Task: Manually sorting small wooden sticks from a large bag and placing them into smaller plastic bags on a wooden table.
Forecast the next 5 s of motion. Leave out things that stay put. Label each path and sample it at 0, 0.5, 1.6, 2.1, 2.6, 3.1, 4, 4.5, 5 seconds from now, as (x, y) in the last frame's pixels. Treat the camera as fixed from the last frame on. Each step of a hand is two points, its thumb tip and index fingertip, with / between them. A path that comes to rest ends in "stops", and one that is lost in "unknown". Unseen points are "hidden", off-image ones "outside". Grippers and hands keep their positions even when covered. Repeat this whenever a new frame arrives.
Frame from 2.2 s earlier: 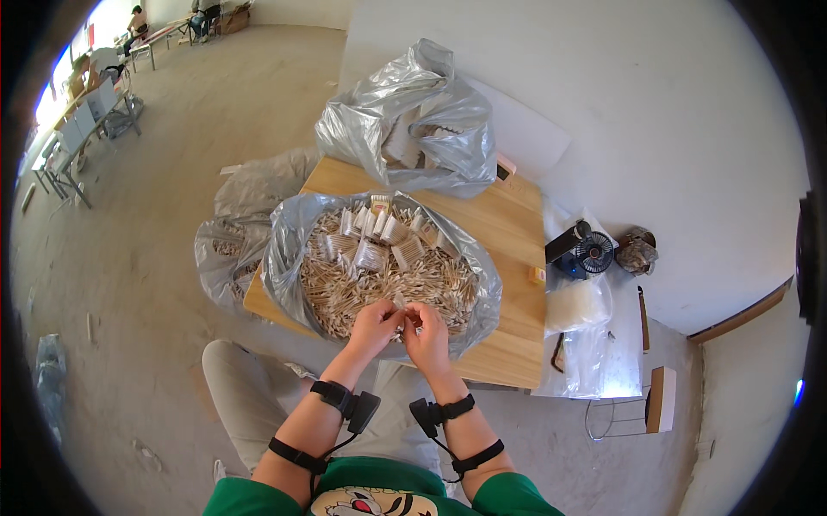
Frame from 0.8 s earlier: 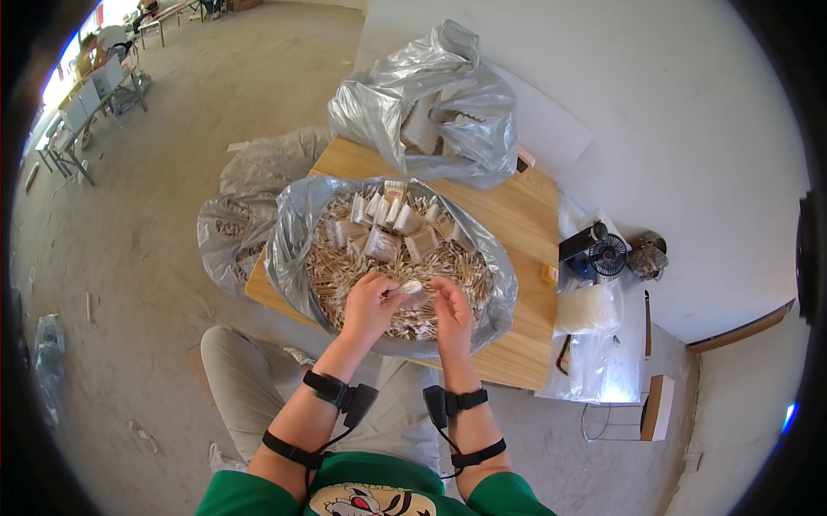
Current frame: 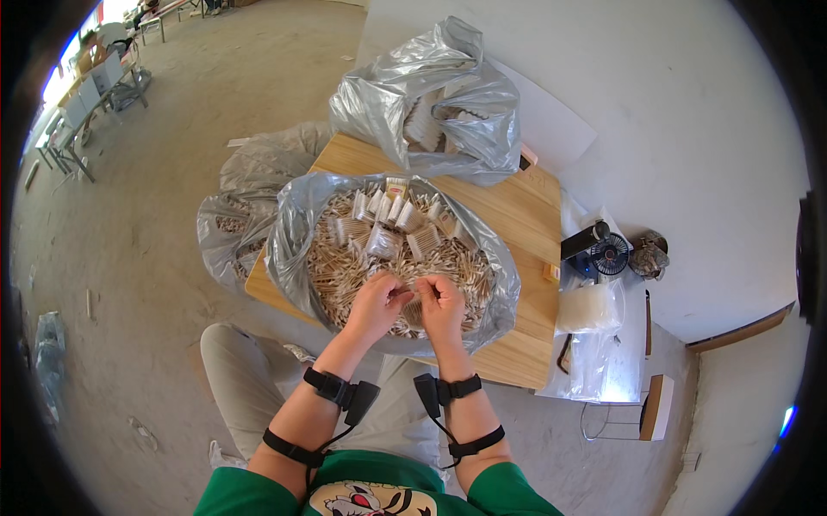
small clear plastic bag: (411, 306) (410, 289) (379, 282) (359, 280) (420, 319) (498, 363) (502, 353) (509, 347) (509, 347)
small yellow label card: hidden hidden (410, 289) (482, 313) (540, 331) (538, 343) stops
bunch of wooden cotton swabs: (411, 308) (413, 290) (440, 286) (443, 283) (442, 286) (442, 286) hidden hidden hidden
left hand: (410, 293)/(403, 292) (392, 285)/(388, 287) (360, 265)/(349, 275) (339, 264)/(329, 277) (399, 292)/(393, 301) (505, 344)/(496, 345) (447, 295)/(451, 269) (453, 297)/(453, 272) (380, 286)/(386, 264)
right hand: (421, 279)/(421, 285) (441, 285)/(427, 290) (461, 274)/(462, 276) (414, 292)/(413, 280) (537, 331)/(539, 327) (542, 347)/(550, 343) (483, 349)/(498, 329) (464, 340)/(469, 326) (419, 294)/(433, 270)

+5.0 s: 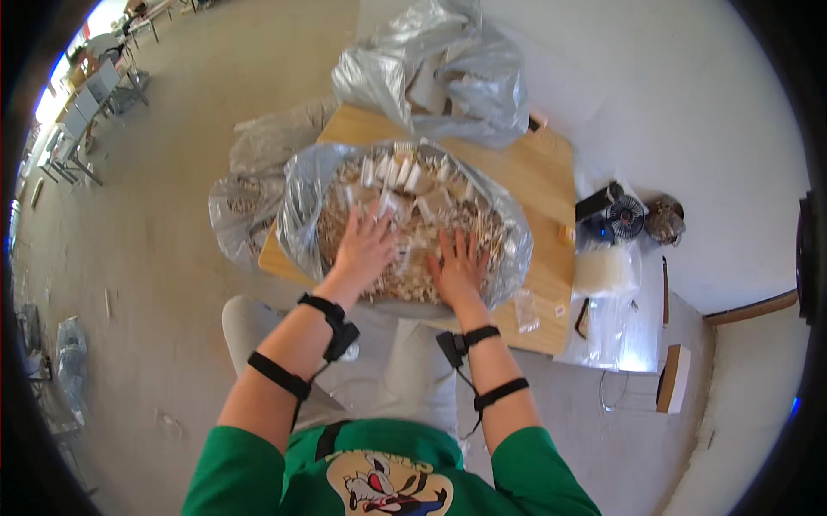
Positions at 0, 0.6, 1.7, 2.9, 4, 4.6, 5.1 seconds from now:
left hand: (392, 251)/(397, 229) (380, 242)/(378, 221) (371, 239)/(370, 220) (389, 241)/(386, 221) (367, 237)/(365, 220) (359, 238)/(357, 219) (368, 237)/(364, 219)

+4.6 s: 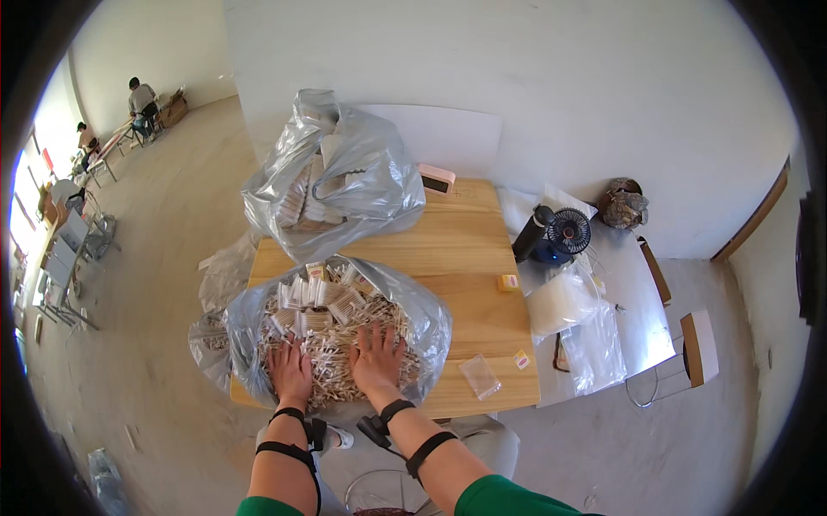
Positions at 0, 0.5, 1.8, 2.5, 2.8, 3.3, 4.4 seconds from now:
small clear plastic bag: hidden (350, 305) (350, 305) (344, 303) (358, 301) (354, 370) (356, 380)
bunch of wooden cotton swabs: hidden (350, 305) (350, 305) (344, 303) (359, 301) (355, 369) (359, 381)
left hand: (305, 358)/(298, 342) (312, 355)/(304, 339) (313, 354)/(305, 339) (324, 353)/(322, 340) (318, 350)/(316, 336) (354, 366)/(359, 378) (354, 386)/(348, 388)

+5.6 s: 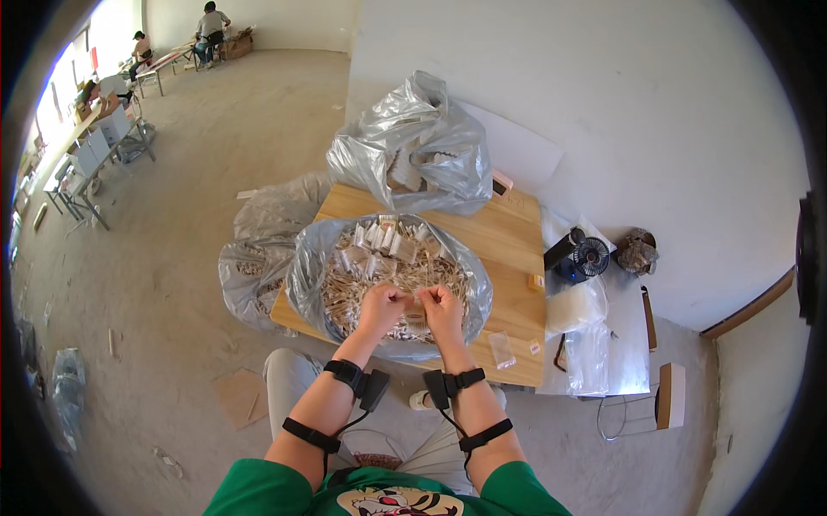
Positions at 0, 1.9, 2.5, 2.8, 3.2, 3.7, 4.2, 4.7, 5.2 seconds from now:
small clear plastic bag: (412, 308) (397, 303) (379, 305) (431, 333) (477, 350) (489, 342) (496, 351) (502, 348) (503, 349)
small clear plastic bag: hidden hidden hidden hidden hidden hidden (354, 257) (364, 266) (413, 314)
small yellow label card: hidden (410, 306) (533, 344) stops
bunch of wooden cotton swabs: (413, 311) (426, 308) (441, 307) (441, 307) hidden hidden hidden hidden hidden
bunch of wooden cotton swabs: hidden hidden hidden hidden hidden hidden (354, 257) (364, 266) (413, 314)
left hand: (411, 302)/(402, 301) (384, 280)/(375, 289) (360, 284)/(359, 296) (423, 305)/(419, 315) (487, 335)/(482, 339) (433, 316)/(429, 321) (364, 268)/(358, 262) (365, 263)/(361, 266) (415, 309)/(412, 314)
right hand: (422, 291)/(423, 295) (429, 297)/(428, 296) (532, 344)/(536, 341) (532, 347)/(538, 345) (502, 345)/(505, 338) (500, 344)/(510, 344) (480, 342)/(500, 327) (509, 329)/(518, 319) (421, 314)/(421, 305)

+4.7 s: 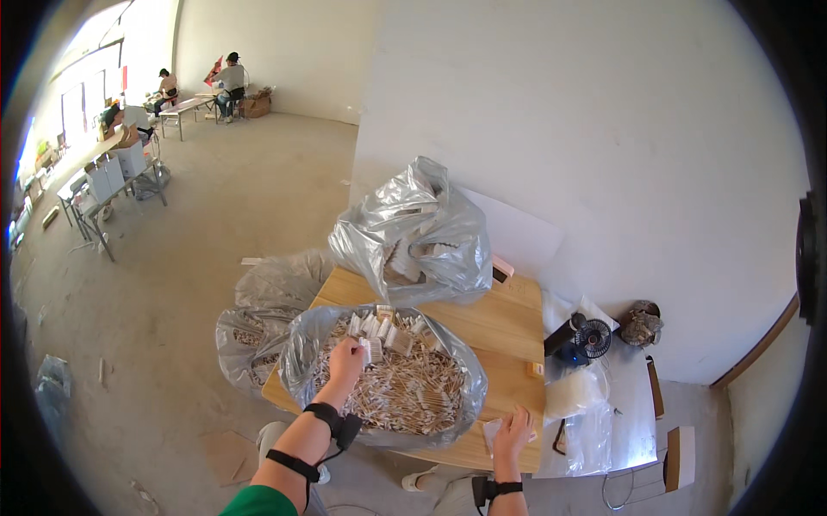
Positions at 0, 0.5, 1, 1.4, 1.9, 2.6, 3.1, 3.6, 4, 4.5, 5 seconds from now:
small clear plastic bag: (360, 351) (406, 404) (411, 412) (412, 420) (417, 418) (416, 410) (409, 407) (408, 406) (403, 407) (367, 385) (363, 392)
small yellow label card: hidden hidden hidden hidden hidden (417, 410) (413, 407) (410, 405) (408, 408) (417, 391) (415, 391)
bunch of wooden cotton swabs: (360, 351) (406, 406) (411, 415) (412, 424) (418, 422) (417, 416) (408, 413) (412, 409) (416, 409) (426, 386) (434, 392)
left hand: (362, 348)/(358, 351) (409, 398)/(406, 403) (410, 409)/(403, 410) (413, 419)/(407, 420) (411, 421)/(400, 421) (409, 410)/(399, 403) (402, 389)/(396, 391) (395, 398)/(390, 398) (394, 389)/(386, 397) (354, 371)/(346, 381) (350, 378)/(347, 386)
right hand: (507, 417)/(517, 406) (414, 405)/(414, 396) (423, 417)/(430, 403) (416, 425)/(422, 413) (421, 422)/(427, 413) (444, 410)/(446, 402) (421, 392)/(421, 390) (434, 396)/(425, 401) (426, 396)/(424, 401) (432, 382)/(440, 378) (423, 393)/(425, 391)

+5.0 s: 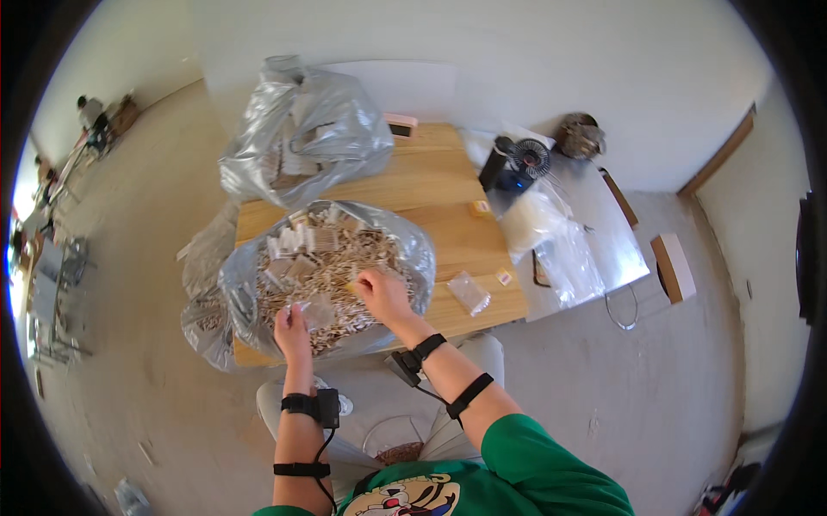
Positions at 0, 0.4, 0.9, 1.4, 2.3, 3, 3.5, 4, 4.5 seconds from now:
small clear plastic bag: (314, 312) (344, 307) (437, 312) (460, 291) (465, 289) (469, 296) stops
clear packet of cotton swabs: hidden hidden hidden hidden (317, 238) (324, 268) (373, 318) (383, 324) (369, 340)
small yellow label card: (354, 286) (508, 272) (502, 272) (508, 278) stops
left hand: (297, 306)/(299, 315) (319, 302)/(323, 310) (420, 296)/(419, 299) (426, 289)/(424, 291) (312, 246)/(307, 252) (313, 280)/(312, 286) (358, 328)/(362, 337) (365, 334)/(369, 343) (367, 329)/(368, 337)
right hand: (366, 284)/(367, 281) (511, 270)/(513, 267) (500, 274)/(502, 273) (474, 291)/(482, 285) (460, 286)/(468, 267) (369, 297)/(374, 289) (382, 306)/(381, 300) (389, 315)/(386, 307) (375, 341)/(370, 326)

